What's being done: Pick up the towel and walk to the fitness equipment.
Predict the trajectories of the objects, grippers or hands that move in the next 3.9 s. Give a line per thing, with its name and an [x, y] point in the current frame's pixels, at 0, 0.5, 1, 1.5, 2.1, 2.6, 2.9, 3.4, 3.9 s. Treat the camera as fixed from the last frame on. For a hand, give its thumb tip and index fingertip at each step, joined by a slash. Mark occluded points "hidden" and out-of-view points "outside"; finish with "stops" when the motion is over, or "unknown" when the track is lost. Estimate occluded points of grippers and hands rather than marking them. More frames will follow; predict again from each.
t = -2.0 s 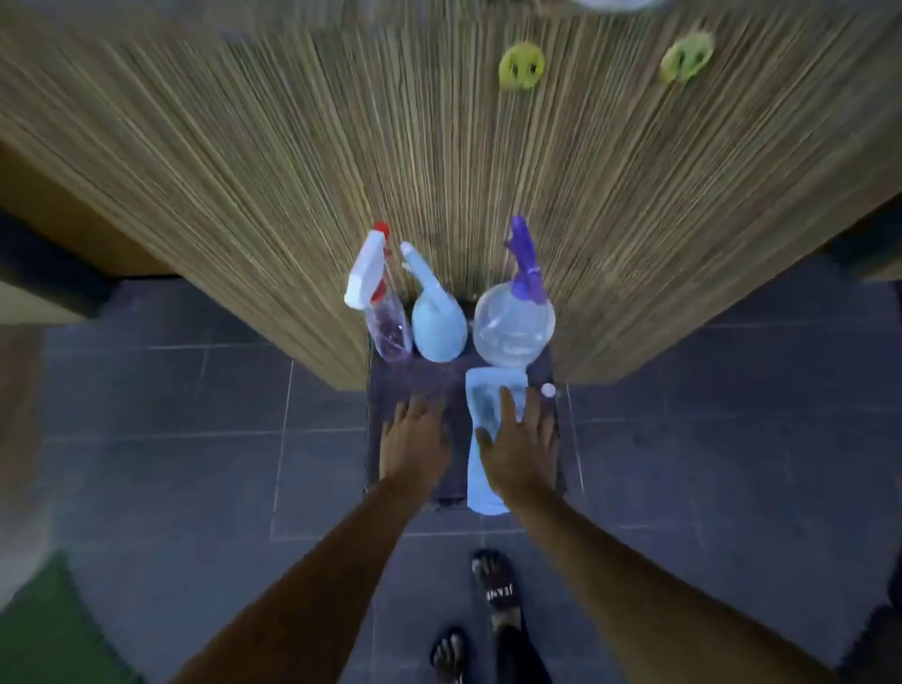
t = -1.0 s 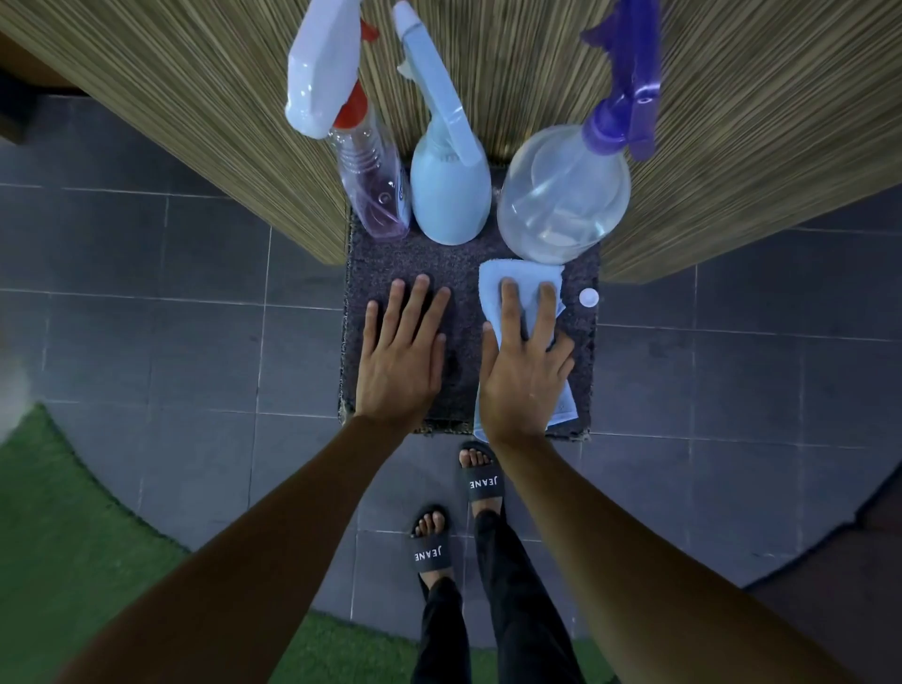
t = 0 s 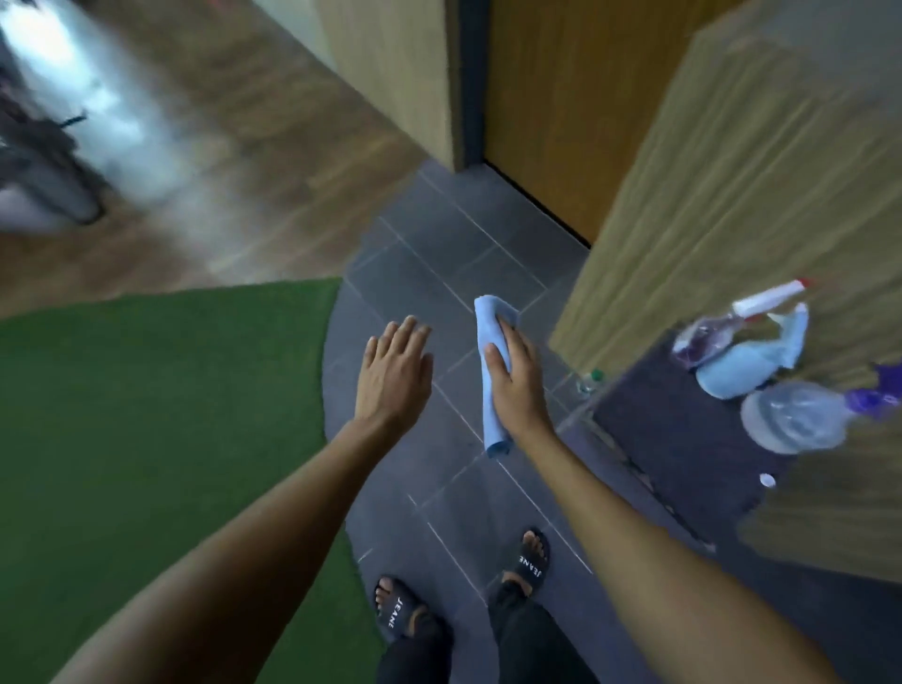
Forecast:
light blue towel: [493, 374] outside outside outside outside hidden hidden hidden hidden
left hand: [425, 357]/[423, 327] outside outside outside outside unknown
right hand: [488, 348]/[497, 322] outside outside outside outside unknown

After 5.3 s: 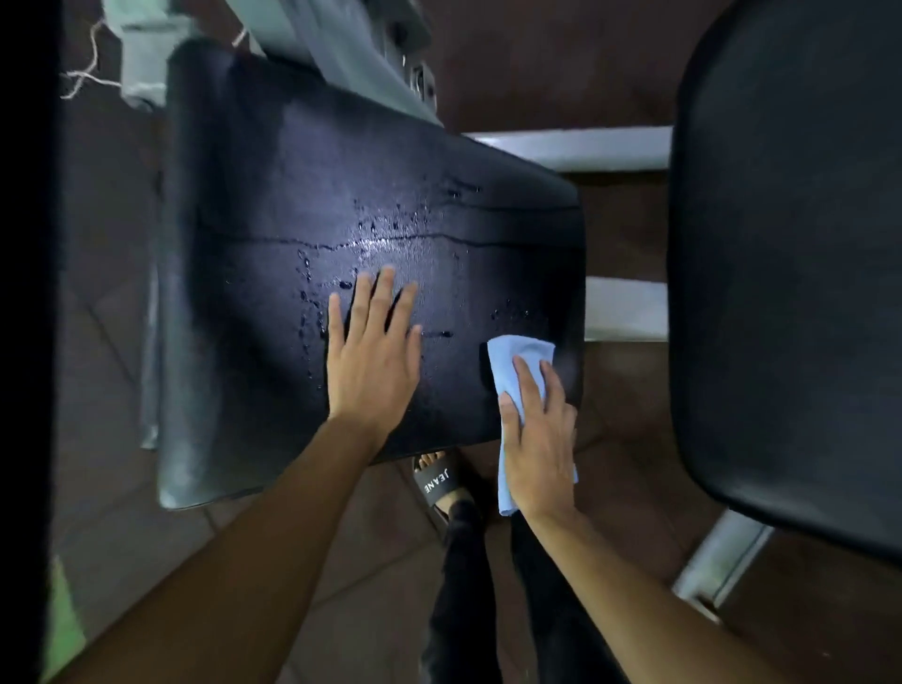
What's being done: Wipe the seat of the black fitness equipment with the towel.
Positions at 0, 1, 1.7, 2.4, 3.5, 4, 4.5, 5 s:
light blue towel: [527, 420] [502, 346] [480, 279] [489, 212] [443, 271] [433, 177] [411, 295] [413, 174]
left hand: [414, 328]/[404, 289] [411, 330]/[401, 281] [410, 330]/[395, 278] [411, 327]/[395, 279] [477, 267]/[453, 221] [471, 164]/[452, 108] [440, 286]/[421, 235] [438, 158]/[423, 105]
right hand: [509, 393]/[517, 360] [465, 331]/[487, 292] [447, 264]/[467, 223] [458, 197]/[481, 160] [509, 247]/[519, 214] stops

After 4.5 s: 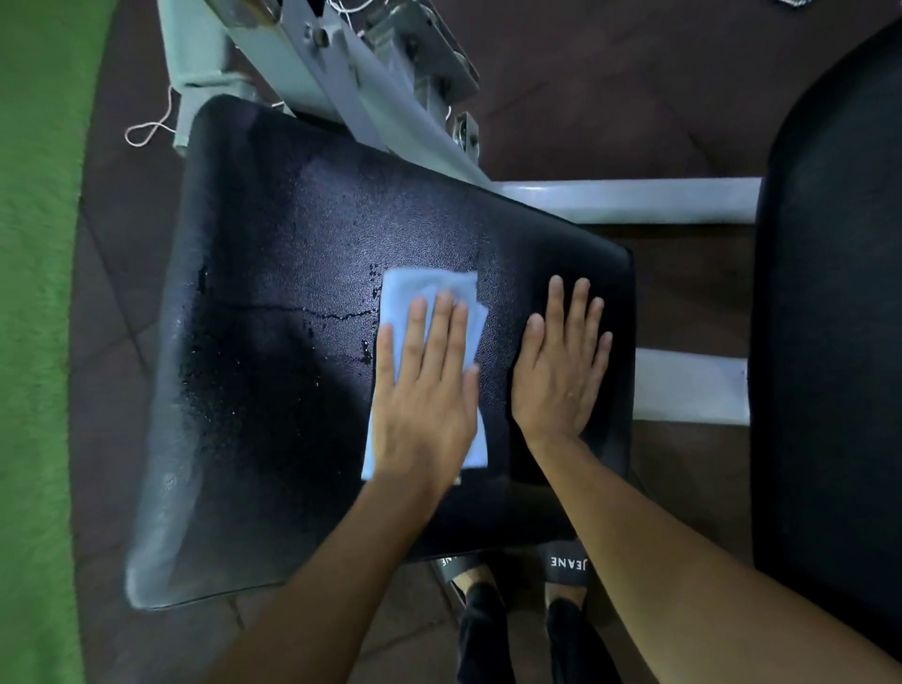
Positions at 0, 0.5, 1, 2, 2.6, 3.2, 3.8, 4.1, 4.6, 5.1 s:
light blue towel: [427, 374] [439, 237] [424, 236] [263, 236] [203, 450] [274, 349] [395, 485] [414, 330] [442, 476] [433, 484]
left hand: [461, 364]/[442, 306] [468, 221]/[454, 165] [473, 221]/[436, 153] [270, 218]/[232, 145] [213, 441]/[148, 395] [301, 337]/[262, 273] [424, 480]/[414, 418] [436, 334]/[438, 268] [472, 478]/[472, 415] [355, 434]/[343, 379]
right hand: [541, 320]/[565, 281] [542, 321]/[566, 281] [543, 321]/[567, 282] [465, 308]/[485, 259] [484, 336]/[512, 289] [510, 372]/[536, 327] [510, 371]/[536, 326] [511, 371]/[537, 326] [520, 372]/[536, 325] [420, 445]/[469, 394]

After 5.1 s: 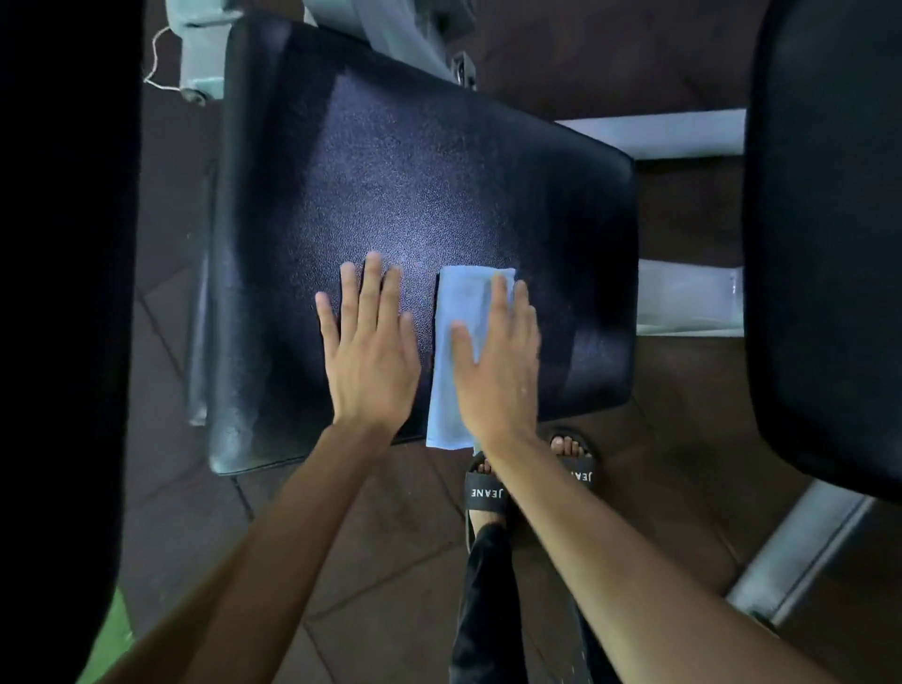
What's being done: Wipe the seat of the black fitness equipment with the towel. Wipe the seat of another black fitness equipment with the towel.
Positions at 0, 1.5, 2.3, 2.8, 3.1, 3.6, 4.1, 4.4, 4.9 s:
light blue towel: [471, 357] [492, 354] outside hidden hidden hidden hidden hidden hidden
left hand: [401, 314]/[385, 270] [410, 320]/[398, 272] outside unknown
right hand: [459, 322]/[497, 279] [491, 309]/[507, 275] unknown

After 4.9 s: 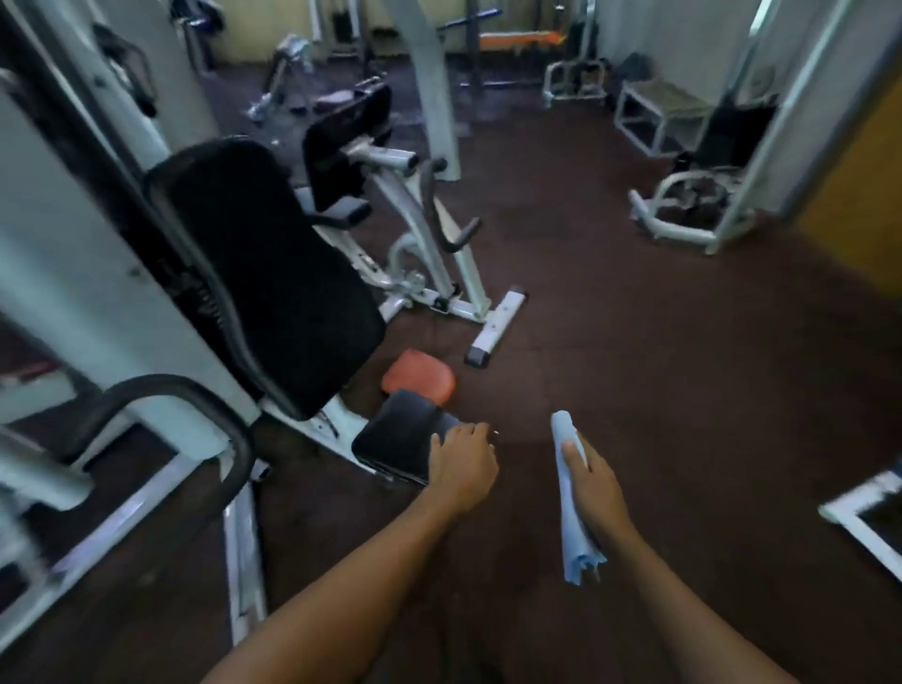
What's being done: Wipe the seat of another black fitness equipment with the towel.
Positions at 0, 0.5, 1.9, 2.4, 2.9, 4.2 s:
light blue towel: [575, 496] [467, 361] [420, 404] [434, 423] [389, 425] [390, 449]
left hand: [489, 443]/[486, 436] [407, 362]/[401, 358] [420, 454]/[402, 453] [421, 456]/[403, 454] [420, 456]/[402, 454] [389, 438]/[371, 434]
right hand: [567, 439]/[565, 424] [447, 328]/[441, 325] [405, 408]/[398, 398] [426, 439]/[413, 430] [375, 437]/[365, 428] [424, 419]/[414, 409]

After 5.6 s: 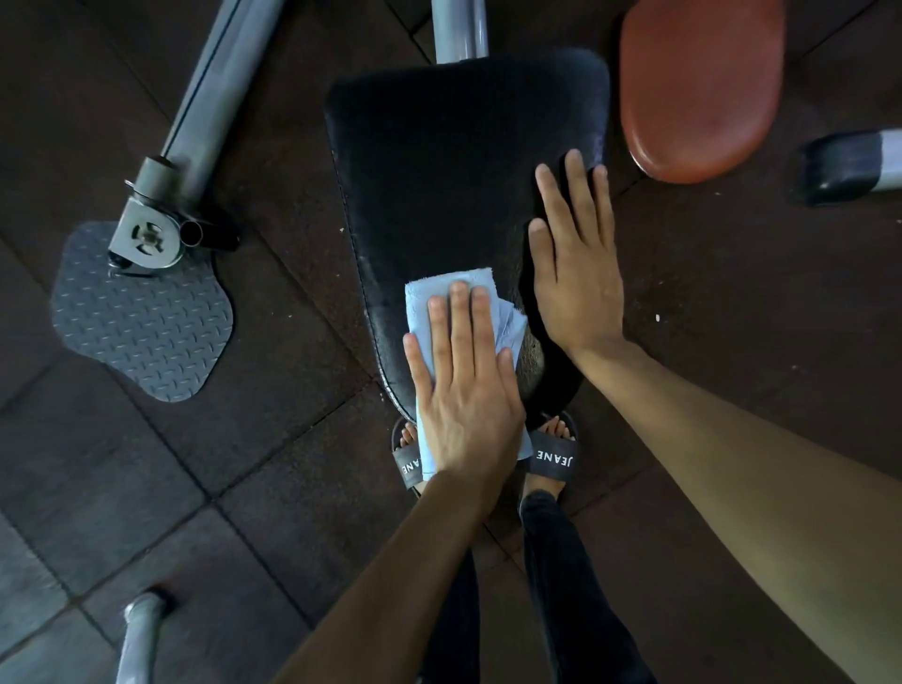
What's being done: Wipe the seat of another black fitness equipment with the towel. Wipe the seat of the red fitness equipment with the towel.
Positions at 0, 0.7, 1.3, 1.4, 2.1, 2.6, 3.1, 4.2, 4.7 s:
light blue towel: [465, 372] [467, 250] [496, 220] [495, 221] [491, 239] [208, 429] hidden outside outside
left hand: [497, 352]/[467, 302] [384, 246]/[364, 199] [391, 254]/[371, 201] [393, 253]/[371, 202] [390, 246]/[372, 202] outside unknown
right hand: [542, 220]/[549, 166] [447, 222]/[454, 178] [455, 242]/[452, 177] [445, 238]/[454, 175] [471, 200]/[477, 152] outside/[57, 169] unknown

